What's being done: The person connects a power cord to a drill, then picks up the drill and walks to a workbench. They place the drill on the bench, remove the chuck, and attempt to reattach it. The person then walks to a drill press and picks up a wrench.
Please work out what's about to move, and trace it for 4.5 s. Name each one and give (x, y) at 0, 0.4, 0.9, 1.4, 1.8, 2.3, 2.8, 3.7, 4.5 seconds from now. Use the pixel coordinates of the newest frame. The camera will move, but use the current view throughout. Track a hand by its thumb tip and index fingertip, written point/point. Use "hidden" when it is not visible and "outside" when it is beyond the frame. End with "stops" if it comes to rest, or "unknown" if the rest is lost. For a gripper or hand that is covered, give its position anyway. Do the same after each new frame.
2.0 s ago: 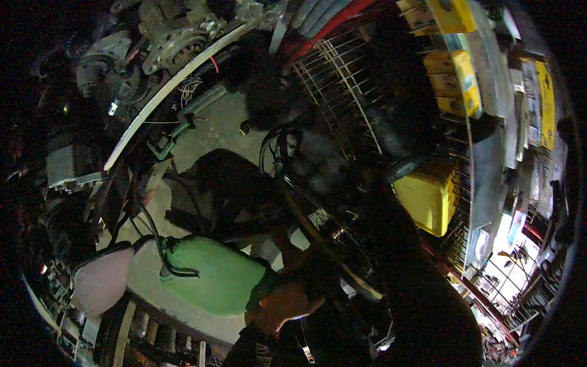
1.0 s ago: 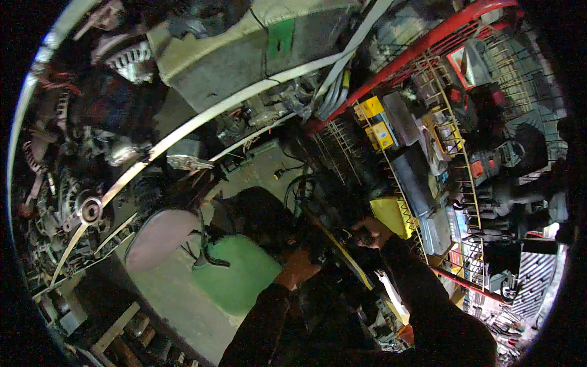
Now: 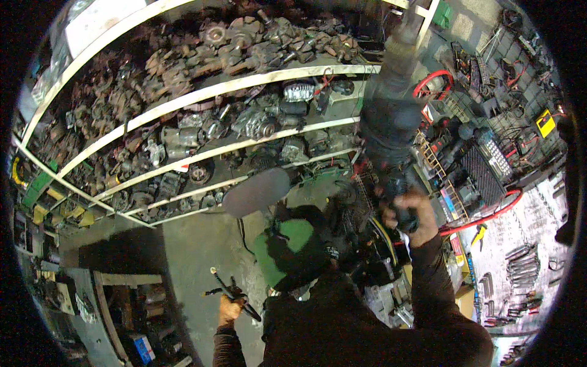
dark green electric drill: (390, 124) (483, 87) (457, 159) (351, 328) outside outside outside hidden hidden
black battery cable bunched with small pliers: (231, 293) (211, 322) (205, 287) (238, 264) (276, 347) outside outside hidden hidden
drill power cord: hidden hidden (440, 203) (331, 338) outside outside outside hidden hidden
left hand: (243, 298)/(243, 292) (215, 320)/(210, 313) (214, 289)/(211, 281) (242, 277)/(251, 266) (277, 351)/(291, 353) outside outside unknown
right hand: (402, 199)/(389, 183) (501, 93)/(465, 67) (437, 251)/(423, 233) (312, 361)/(310, 356) outside outside outside outside unknown

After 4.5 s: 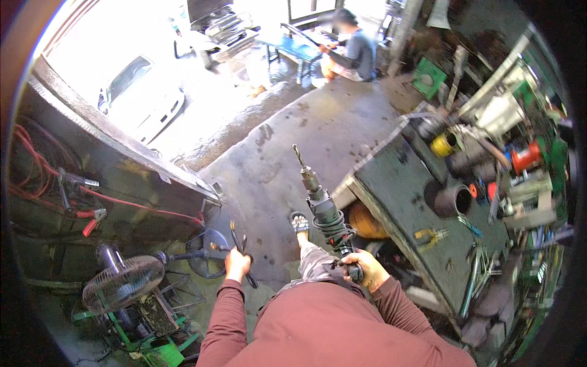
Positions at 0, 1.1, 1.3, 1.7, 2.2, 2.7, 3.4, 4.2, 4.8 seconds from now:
dark green electric drill: (328, 218) (295, 92) (287, 83) (298, 88) (317, 151) (316, 171) (298, 159) (276, 282) (340, 313)
black battery cable bunched with small pliers: (240, 253) (181, 125) (182, 125) (184, 133) (224, 66) (248, 38) (280, 62) (416, 166) (423, 173)
drill power cord: (335, 230) (300, 97) (293, 86) (302, 92) (316, 157) (305, 160) (285, 165) (256, 281) (322, 317)
left hand: (245, 258)/(239, 254) (189, 142)/(185, 145) (190, 143)/(187, 147) (186, 150)/(184, 154) (224, 78)/(226, 80) (247, 53)/(252, 53) (277, 73)/(288, 74) (410, 182)/(417, 179) (380, 197)/(413, 196)
right hand: (344, 260)/(343, 255) (306, 102)/(309, 106) (299, 91)/(302, 94) (301, 99)/(303, 100) (309, 161)/(312, 168) (313, 180)/(316, 189) (267, 167)/(264, 169) (235, 269)/(237, 271) (303, 314)/(306, 315)

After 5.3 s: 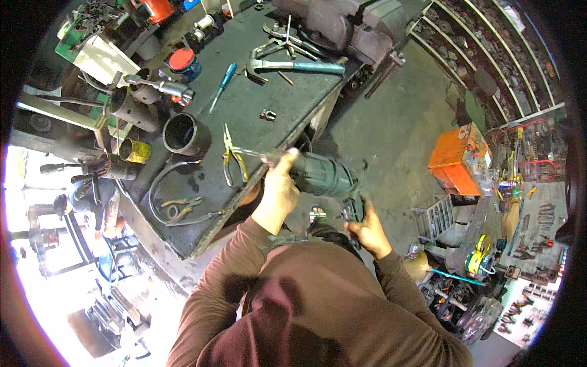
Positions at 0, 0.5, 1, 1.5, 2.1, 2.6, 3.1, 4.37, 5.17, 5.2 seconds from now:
dark green electric drill: (321, 175) (295, 179) (269, 220) (271, 278) (255, 269) (257, 244) (282, 197) (281, 140) (279, 103) (280, 102)
drill power cord: (341, 181) (319, 174) (290, 200) (290, 231) (293, 231) (318, 222) (299, 205) (352, 153) (323, 164) (322, 164)
left hand: (291, 155)/(296, 151) (260, 187)/(250, 169) (233, 227)/(218, 212) (235, 290)/(222, 267) (196, 295)/(191, 278) (205, 297)/(194, 277) (229, 220)/(214, 212) (222, 145)/(228, 138) (253, 84)/(251, 91) (255, 87)/(250, 92)
right hand: (348, 223)/(359, 195) (337, 190)/(341, 154) (325, 212)/(322, 203) (311, 227)/(312, 227) (301, 228)/(292, 227) (340, 217)/(330, 213) (320, 212)/(316, 202) (364, 145)/(348, 144) (334, 164)/(331, 164) (332, 164)/(329, 164)

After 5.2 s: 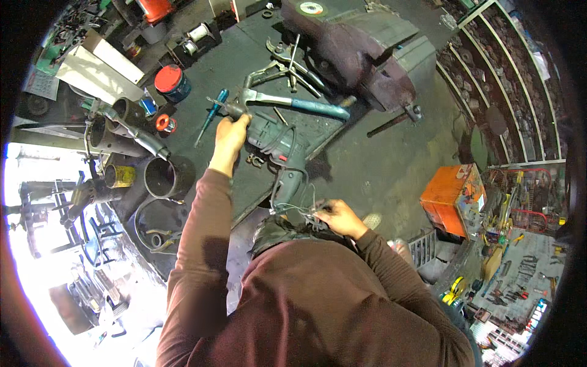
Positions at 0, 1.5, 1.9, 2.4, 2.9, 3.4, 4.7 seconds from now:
drill power cord: (306, 211) (300, 241) (308, 238) (321, 234) (303, 232) (291, 227) (296, 217)
left hand: (247, 117)/(242, 118) (284, 261)/(290, 261) (299, 258)/(301, 252) (322, 265)/(322, 259) (320, 258)/(320, 251) (304, 265)/(302, 253) (289, 267)/(284, 253)
right hand: (316, 214)/(314, 211) (321, 269)/(321, 257) (341, 254)/(338, 256) (357, 247)/(350, 243) (335, 231)/(331, 222) (309, 213)/(295, 209) (314, 202)/(308, 199)

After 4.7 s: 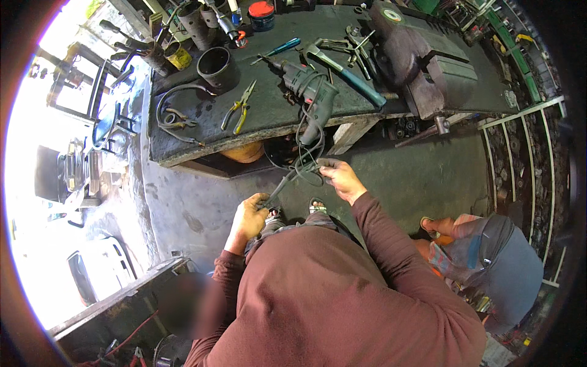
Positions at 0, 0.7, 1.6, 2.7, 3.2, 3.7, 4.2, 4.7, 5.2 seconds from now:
left hand: (264, 211)/(268, 197) (268, 203)/(266, 201) (284, 210)/(278, 204) (286, 207)/(279, 200) (283, 205)/(278, 198) (283, 205)/(279, 199) (273, 203)/(269, 196) (267, 200)/(264, 192) (261, 194)/(256, 182)
right hand: (321, 166)/(316, 162) (322, 167)/(317, 163) (320, 156)/(315, 158) (314, 158)/(315, 163) (321, 162)/(317, 163) (317, 161)/(315, 167) (332, 155)/(326, 155) (321, 156)/(313, 153) (316, 161)/(315, 161)

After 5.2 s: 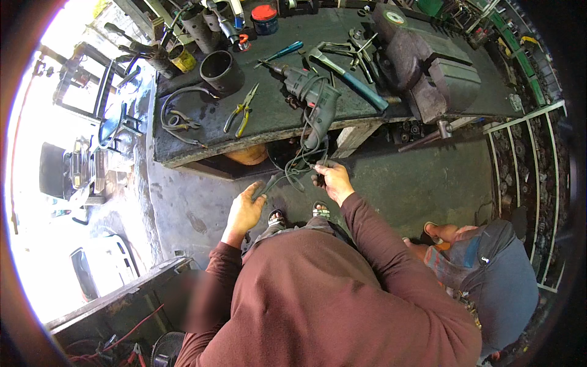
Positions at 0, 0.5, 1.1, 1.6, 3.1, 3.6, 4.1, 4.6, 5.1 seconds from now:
drill power cord: (293, 170) (300, 163) (311, 153) (300, 153) (301, 153) (311, 148) (320, 144) (318, 157) (320, 161)
left hand: (262, 197)/(258, 185) (287, 169)/(275, 155) (301, 135)/(294, 134) (301, 141)/(302, 135) (296, 144)/(300, 140) (309, 142)/(319, 134) (323, 140)/(334, 132) (316, 152)/(321, 147) (312, 153)/(318, 154)
right hand: (317, 165)/(316, 164) (323, 164)/(322, 162) (323, 163)/(321, 160) (300, 168)/(303, 165) (309, 175)/(305, 168) (309, 161)/(308, 162) (317, 145)/(314, 142) (320, 163)/(319, 148) (330, 165)/(332, 153)

